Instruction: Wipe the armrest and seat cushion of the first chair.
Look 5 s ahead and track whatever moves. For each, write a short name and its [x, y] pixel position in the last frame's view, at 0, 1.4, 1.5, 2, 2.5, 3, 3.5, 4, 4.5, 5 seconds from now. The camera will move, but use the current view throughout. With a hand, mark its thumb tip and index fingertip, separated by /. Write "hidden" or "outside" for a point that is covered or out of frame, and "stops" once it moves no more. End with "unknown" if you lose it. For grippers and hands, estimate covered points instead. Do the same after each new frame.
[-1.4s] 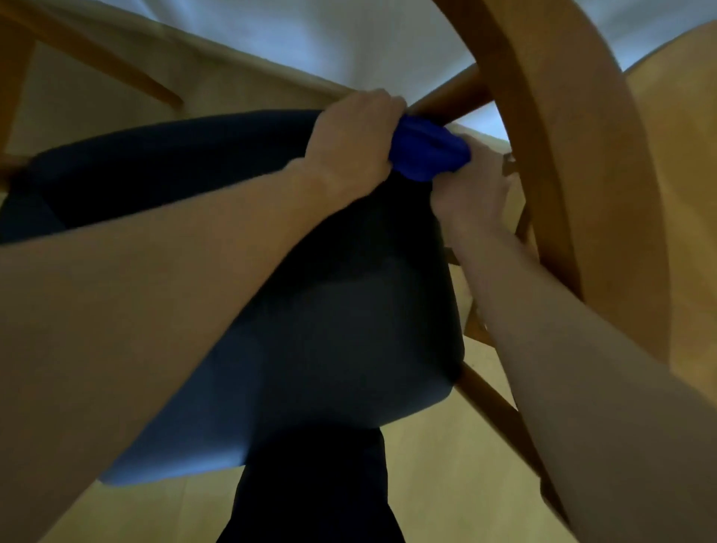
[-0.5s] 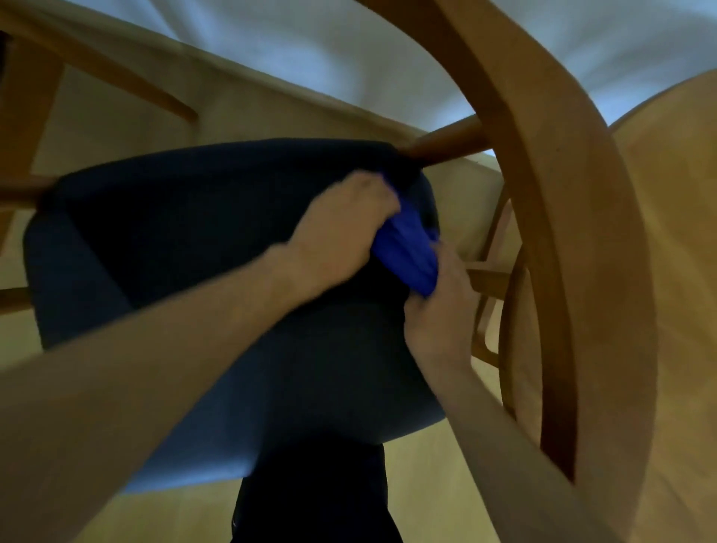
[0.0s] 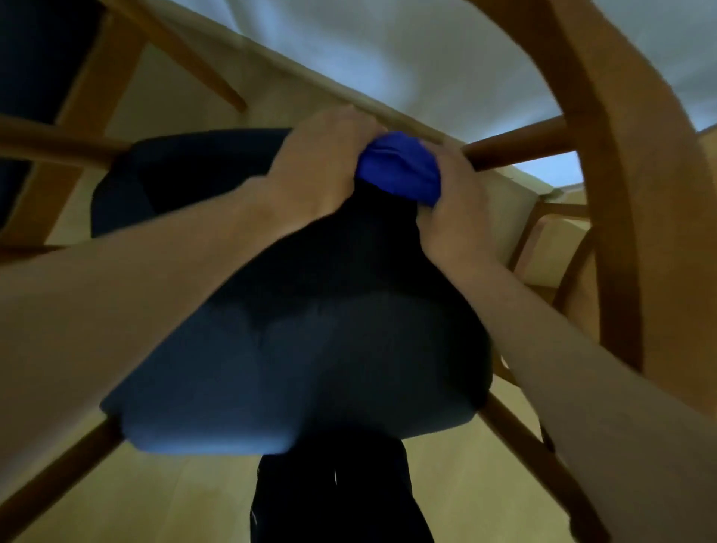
blue cleaning cloth: [398, 168] [149, 245] [113, 182] [170, 301] [158, 284] [128, 181] [140, 327] [274, 368] [109, 374] [126, 357]
left hand: [359, 158]/[382, 138] [112, 305]/[98, 257] [72, 239]/[66, 199] [148, 353]/[131, 304] [148, 339]/[103, 283] [100, 225]/[68, 174] [131, 389]/[69, 344] [315, 434]/[270, 395] [133, 426]/[94, 401] [136, 430]/[101, 390]
right hand: [423, 196]/[417, 149] [194, 238]/[142, 209] [152, 170]/[109, 150] [198, 287]/[153, 272] [209, 290]/[164, 256] [159, 171]/[129, 157] [164, 309]/[123, 292] [298, 341]/[260, 354] [124, 348]/[102, 351] [146, 339]/[108, 334]

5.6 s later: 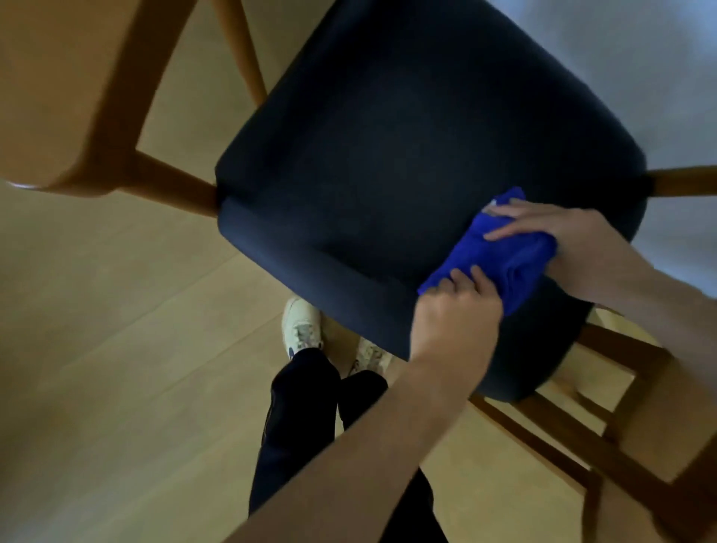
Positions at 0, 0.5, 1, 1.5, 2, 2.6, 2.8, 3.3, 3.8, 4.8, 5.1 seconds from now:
blue cleaning cloth: [495, 257] [399, 176] [516, 260] [525, 309] [619, 263] [620, 300] [597, 305] [582, 338] [473, 322] [421, 336] [489, 376]
left hand: [465, 295]/[463, 264] [386, 243]/[377, 215] [480, 313]/[484, 271] [489, 364]/[502, 309] [588, 239]/[624, 222] [605, 274]/[670, 255] [592, 294]/[627, 290] [538, 307]/[614, 294] [444, 304]/[500, 302] [390, 299]/[455, 318] [460, 344]/[521, 346]
right hand: [515, 261]/[486, 240] [417, 169]/[384, 154] [547, 263]/[510, 234] [538, 316]/[530, 297] [607, 301]/[651, 264] [579, 334]/[655, 303] [554, 339]/[621, 315] [549, 382]/[622, 346] [426, 353]/[503, 328] [372, 361]/[453, 349] [449, 409]/[521, 394]

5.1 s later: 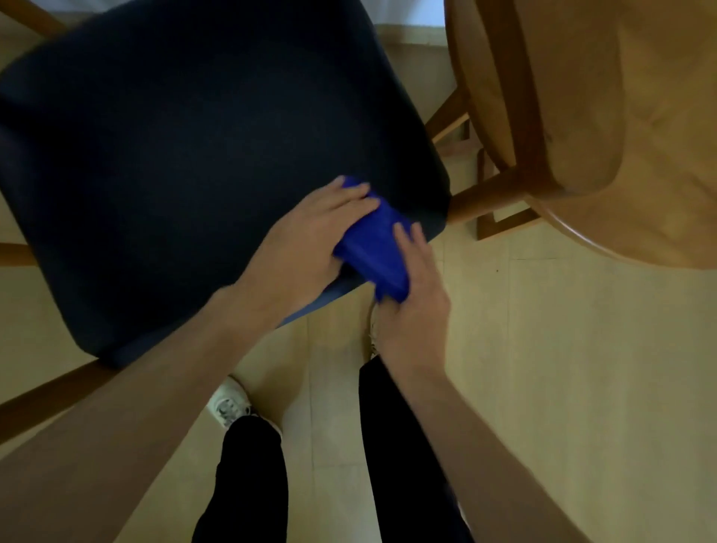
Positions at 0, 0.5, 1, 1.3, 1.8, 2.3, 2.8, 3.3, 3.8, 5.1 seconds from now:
blue cleaning cloth: [374, 243] [311, 283] [447, 224] [329, 263] [154, 360] [235, 289] [75, 384] [125, 358] [168, 307] [161, 351]
left hand: [329, 251]/[364, 198] [280, 288]/[310, 251] [423, 197]/[459, 165] [286, 268]/[318, 234] [126, 374]/[135, 329] [213, 325]/[214, 277] [117, 411]/[83, 401] [180, 384]/[159, 375] [208, 340]/[188, 323] [196, 364]/[166, 368]
right hand: [387, 294]/[406, 225] [306, 338]/[327, 270] [434, 256]/[456, 215] [325, 313]/[352, 260] [152, 419]/[156, 360] [274, 328]/[248, 282] [78, 357]/[54, 383] [137, 326]/[108, 367] [215, 277]/[184, 298] [161, 315]/[112, 339]

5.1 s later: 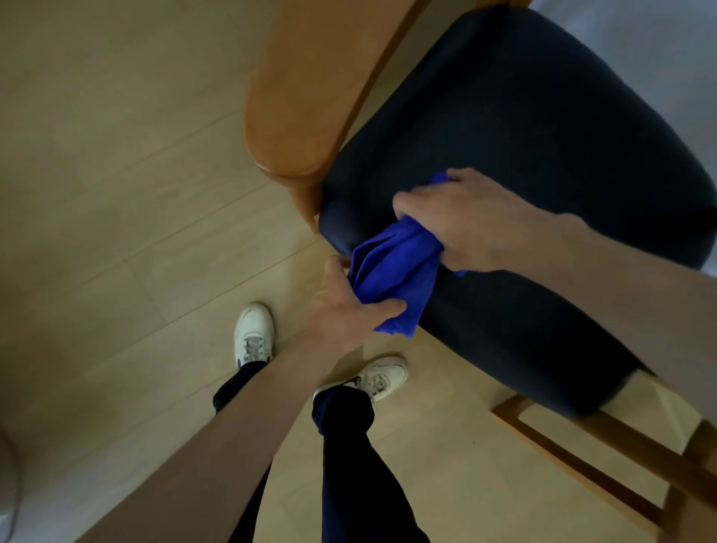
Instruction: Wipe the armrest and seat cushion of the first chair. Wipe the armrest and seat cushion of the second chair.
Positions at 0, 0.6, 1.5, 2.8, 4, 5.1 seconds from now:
blue cleaning cloth: [401, 264] [472, 327] hidden hidden hidden hidden
left hand: [406, 300]/[370, 267] [459, 366]/[449, 354] unknown
right hand: [438, 251]/[407, 226] [485, 334]/[464, 306] unknown

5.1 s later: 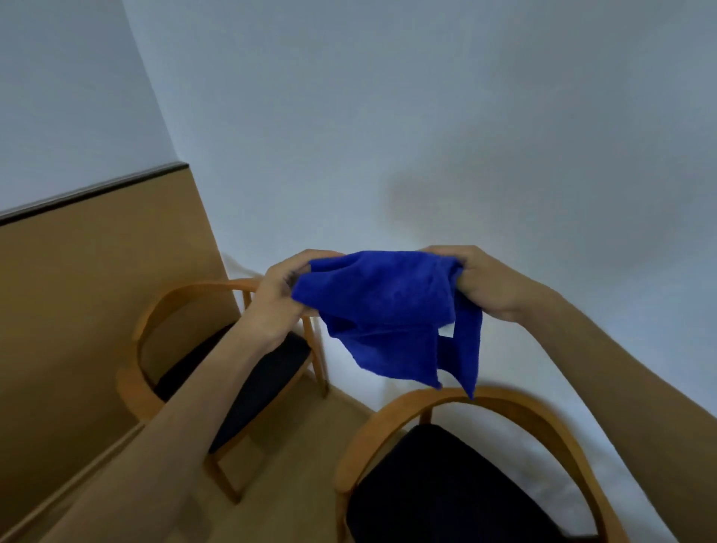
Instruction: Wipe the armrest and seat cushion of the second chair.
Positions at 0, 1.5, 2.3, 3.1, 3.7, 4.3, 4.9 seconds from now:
blue cleaning cloth: [392, 311] [365, 445] [365, 446] [352, 458] [379, 436] [308, 450] [320, 416]
left hand: [331, 287]/[340, 262] [376, 480]/[364, 459] [361, 463]/[366, 463] [347, 477]/[340, 466] [387, 447]/[363, 432] [314, 465]/[294, 450] [325, 423]/[306, 402]
right hand: [455, 285]/[409, 273] [385, 429]/[380, 426] [406, 461]/[392, 444] [342, 462]/[340, 452] [370, 421]/[375, 416] [294, 436]/[301, 433] [312, 402]/[313, 393]

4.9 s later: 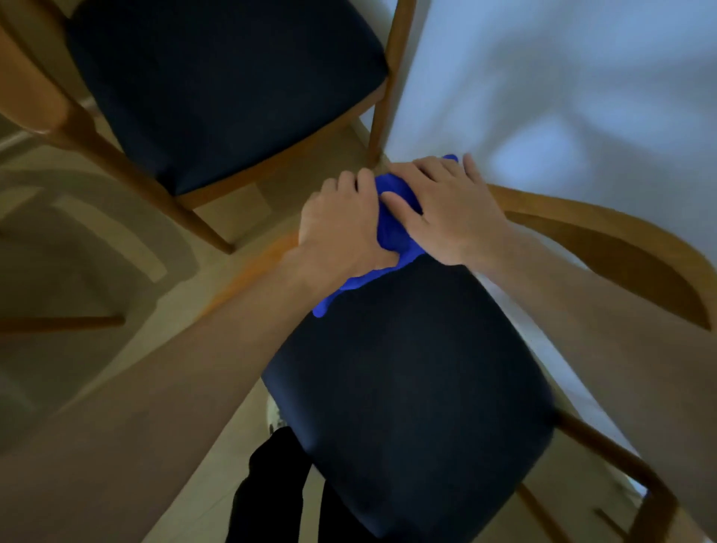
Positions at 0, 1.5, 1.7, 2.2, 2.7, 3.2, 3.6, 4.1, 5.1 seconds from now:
blue cleaning cloth: [390, 228] [262, 291] [309, 262] [457, 217] [666, 289] [669, 364] [633, 264] [437, 203] [432, 208]
left hand: [397, 246]/[367, 184] [282, 335]/[220, 283] [325, 297]/[269, 234] [450, 239]/[456, 167] [644, 292]/[691, 252] [694, 370]/[713, 366] [629, 279]/[660, 228] [420, 242]/[401, 160] [424, 234]/[395, 183]
right hand: [388, 194]/[390, 172] [273, 327]/[216, 253] [319, 290]/[275, 214] [458, 236]/[476, 162] [653, 309]/outside [642, 379]/[691, 373] [625, 283]/[674, 247] [428, 225]/[443, 176] [439, 226]/[441, 181]

